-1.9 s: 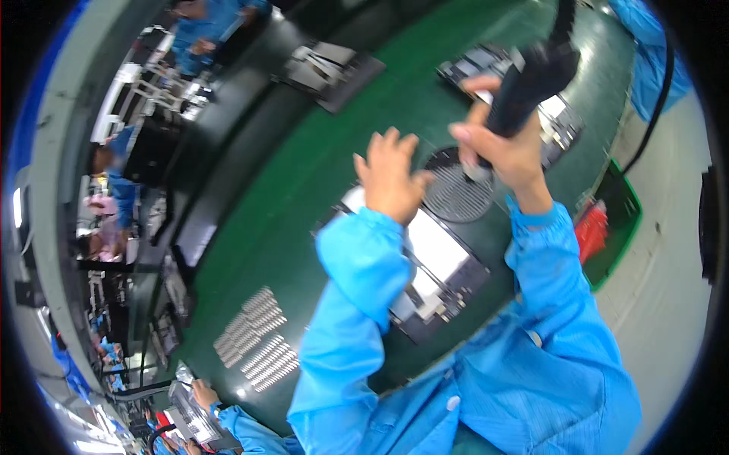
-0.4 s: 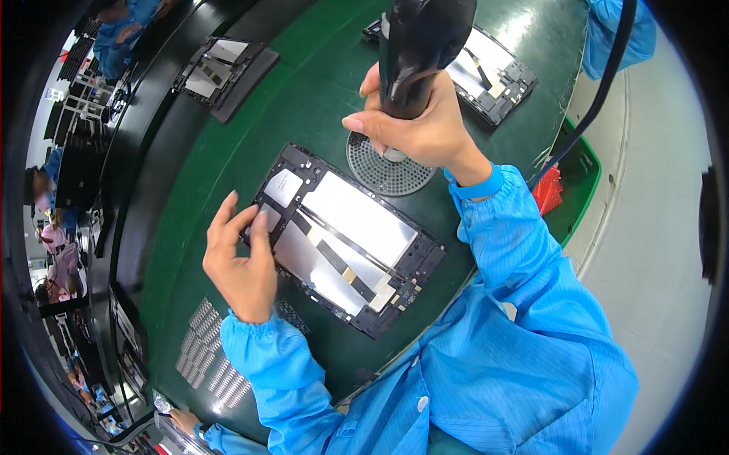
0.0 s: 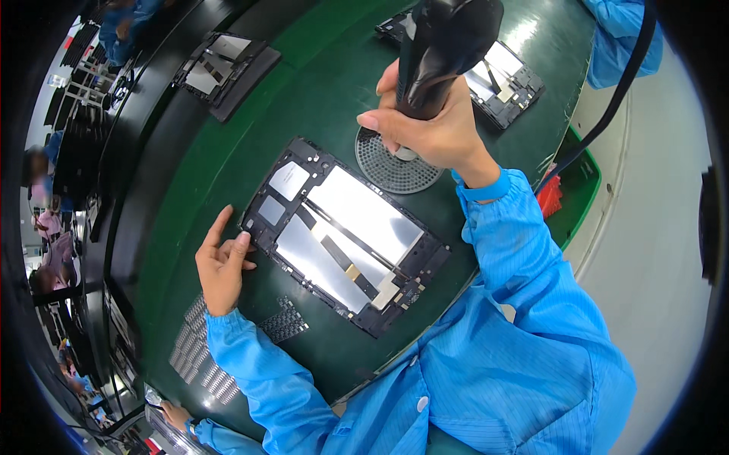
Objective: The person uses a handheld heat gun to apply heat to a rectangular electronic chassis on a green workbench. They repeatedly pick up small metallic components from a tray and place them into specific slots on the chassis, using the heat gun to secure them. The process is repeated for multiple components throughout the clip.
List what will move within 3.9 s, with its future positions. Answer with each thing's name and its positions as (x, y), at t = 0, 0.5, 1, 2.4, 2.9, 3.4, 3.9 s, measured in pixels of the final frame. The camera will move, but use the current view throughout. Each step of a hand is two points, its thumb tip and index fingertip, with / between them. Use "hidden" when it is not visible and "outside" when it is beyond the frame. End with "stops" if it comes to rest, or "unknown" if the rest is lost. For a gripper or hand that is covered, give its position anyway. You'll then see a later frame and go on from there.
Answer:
black handheld electric tool: (439, 59) (457, 114) (239, 169) (236, 201) (433, 119) (380, 202) (389, 200)
black and silver tablet chassis: (342, 237) (317, 264) (327, 278) (334, 271) (360, 232) (273, 190) (274, 75)
left hand: (247, 233)/(232, 210) (279, 236)/(262, 204) (286, 230)/(270, 198) (281, 230)/(265, 198) (427, 330)/(418, 306) (271, 252)/(274, 235) (283, 139)/(270, 138)
right hand: (366, 120)/(379, 88) (339, 181)/(352, 86) (231, 253)/(212, 220) (231, 269)/(216, 242) (386, 133)/(382, 107) (328, 237)/(338, 180) (306, 297)/(292, 250)

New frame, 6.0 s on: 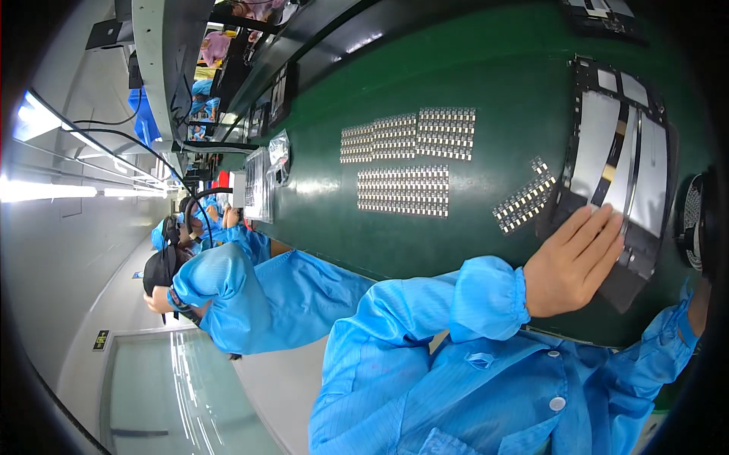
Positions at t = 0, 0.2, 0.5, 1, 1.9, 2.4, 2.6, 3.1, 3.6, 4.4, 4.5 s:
black and silver tablet chassis: (613, 171) (616, 177) (615, 170) (628, 196) stops
short strip of metal clips: (525, 198) (525, 198) (525, 198) (525, 198) (527, 201) (520, 197) (523, 197) (510, 199) stops
left hand: (600, 266)/(614, 235) (589, 305)/(616, 258) (611, 318)/(643, 244) (603, 284)/(617, 252) (543, 200)/(533, 168) (528, 177)/(522, 164) (526, 178)/(527, 172) (596, 264)/(605, 257) (610, 273)/(617, 272) (604, 254)/(608, 251) (604, 251)/(608, 244)

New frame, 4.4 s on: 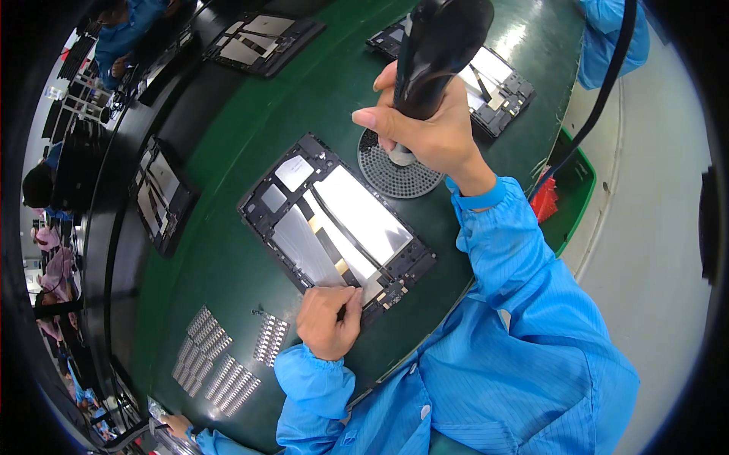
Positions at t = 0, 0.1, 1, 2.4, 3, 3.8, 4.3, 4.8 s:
black handheld electric tool: (435, 59) (429, 60) (448, 92) (238, 158) (219, 175) (257, 154) (468, 82) (436, 79)
left hand: (357, 291)/(352, 292) (355, 290)/(347, 288) (281, 284)/(278, 279) (286, 238)/(283, 241) (283, 244)/(284, 244) (260, 318)/(247, 310) (284, 308)/(279, 303) (290, 306)/(285, 301)
right hand: (361, 120)/(376, 87) (359, 120)/(375, 89) (344, 155)/(358, 100) (217, 245)/(212, 213) (211, 252)/(205, 225) (230, 251)/(211, 189) (380, 139)/(401, 105) (363, 148)/(382, 118)

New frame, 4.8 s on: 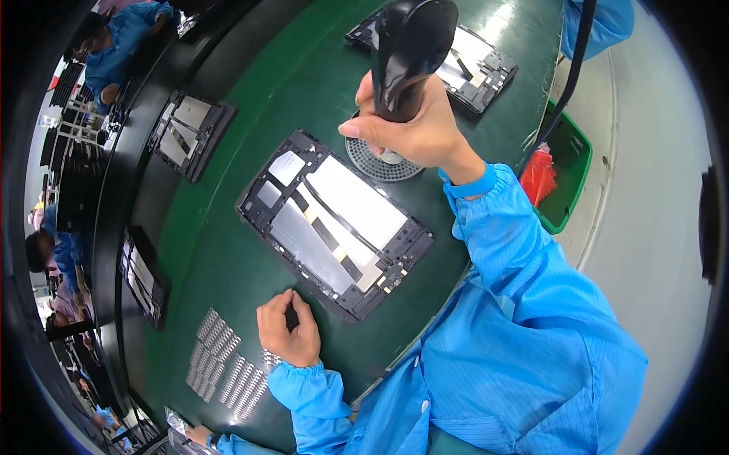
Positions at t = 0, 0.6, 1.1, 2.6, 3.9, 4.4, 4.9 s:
black handheld electric tool: (408, 59) (434, 45) (461, 36) (433, 48) (194, 173) (196, 177) (202, 186)
left hand: (294, 300)/(289, 295) (286, 277)/(286, 269) (405, 147)/(400, 134) (378, 294)/(377, 284) (282, 290)/(283, 281) (284, 291)/(283, 282) (110, 416)/(92, 382)
right hand: (346, 132)/(361, 102) (361, 118)/(375, 79) (384, 83)/(399, 54) (366, 113)/(380, 84) (200, 255)/(193, 225) (203, 254)/(197, 226) (208, 259)/(203, 235)

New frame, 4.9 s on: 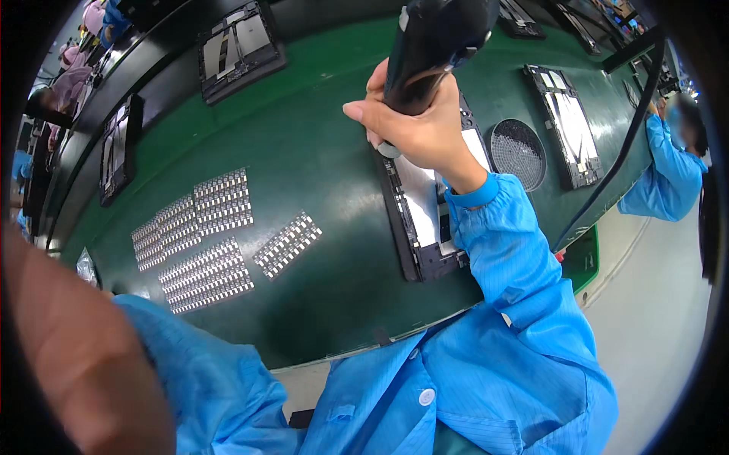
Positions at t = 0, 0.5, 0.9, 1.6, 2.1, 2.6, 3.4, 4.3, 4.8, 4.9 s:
black handheld electric tool: (431, 55) (489, 50) (526, 100) (563, 133) (517, 124) (534, 135) (530, 134) (515, 125) (543, 123) (558, 124)
black and silver tablet chassis: (433, 193) (433, 193) (433, 193) (414, 173) (290, 34) (238, 40) stops
black and silver tablet chassis: (239, 51) (239, 51) (239, 51) (239, 51) (239, 51) (239, 51) (239, 51) (159, 90) (116, 117) (188, 154)
left hand: (31, 198)/(46, 132) (98, 215)/(111, 202) (82, 204)/(99, 188) (424, 259)/(421, 227) (296, 78)/(288, 68) unknown
right hand: (349, 111)/(371, 87) (390, 79)/(413, 60) (460, 106)/(486, 77) (504, 122)/(516, 108) (451, 137)/(471, 113) (469, 143)/(493, 120) (470, 147)/(493, 124) (468, 136)/(484, 124) (486, 133)/(505, 112) (505, 129)/(523, 106)

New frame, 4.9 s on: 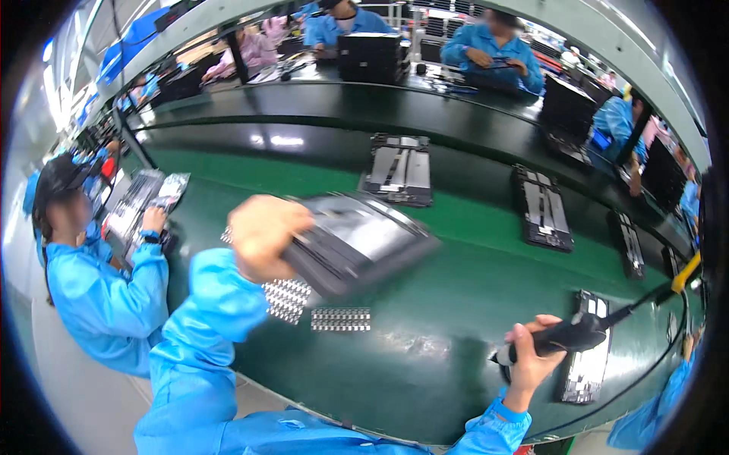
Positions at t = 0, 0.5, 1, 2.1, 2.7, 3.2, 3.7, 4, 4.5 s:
black handheld electric tool: (560, 338) (595, 343) (593, 354) (580, 361) (501, 302) (483, 282) (479, 281) stops
black and silver tablet chassis: (353, 241) (427, 344) (437, 342) (443, 346) stops
left hand: (309, 236)/(307, 221) (384, 409)/(397, 396) (408, 415)/(420, 398) (397, 338)/(400, 330) (424, 318)/(419, 313) stops
right hand: (520, 328)/(543, 317) (562, 328)/(592, 302) (560, 333)/(580, 331) (544, 340)/(571, 330) (447, 291)/(480, 272) (426, 281)/(455, 265) (423, 281)/(451, 265) unknown

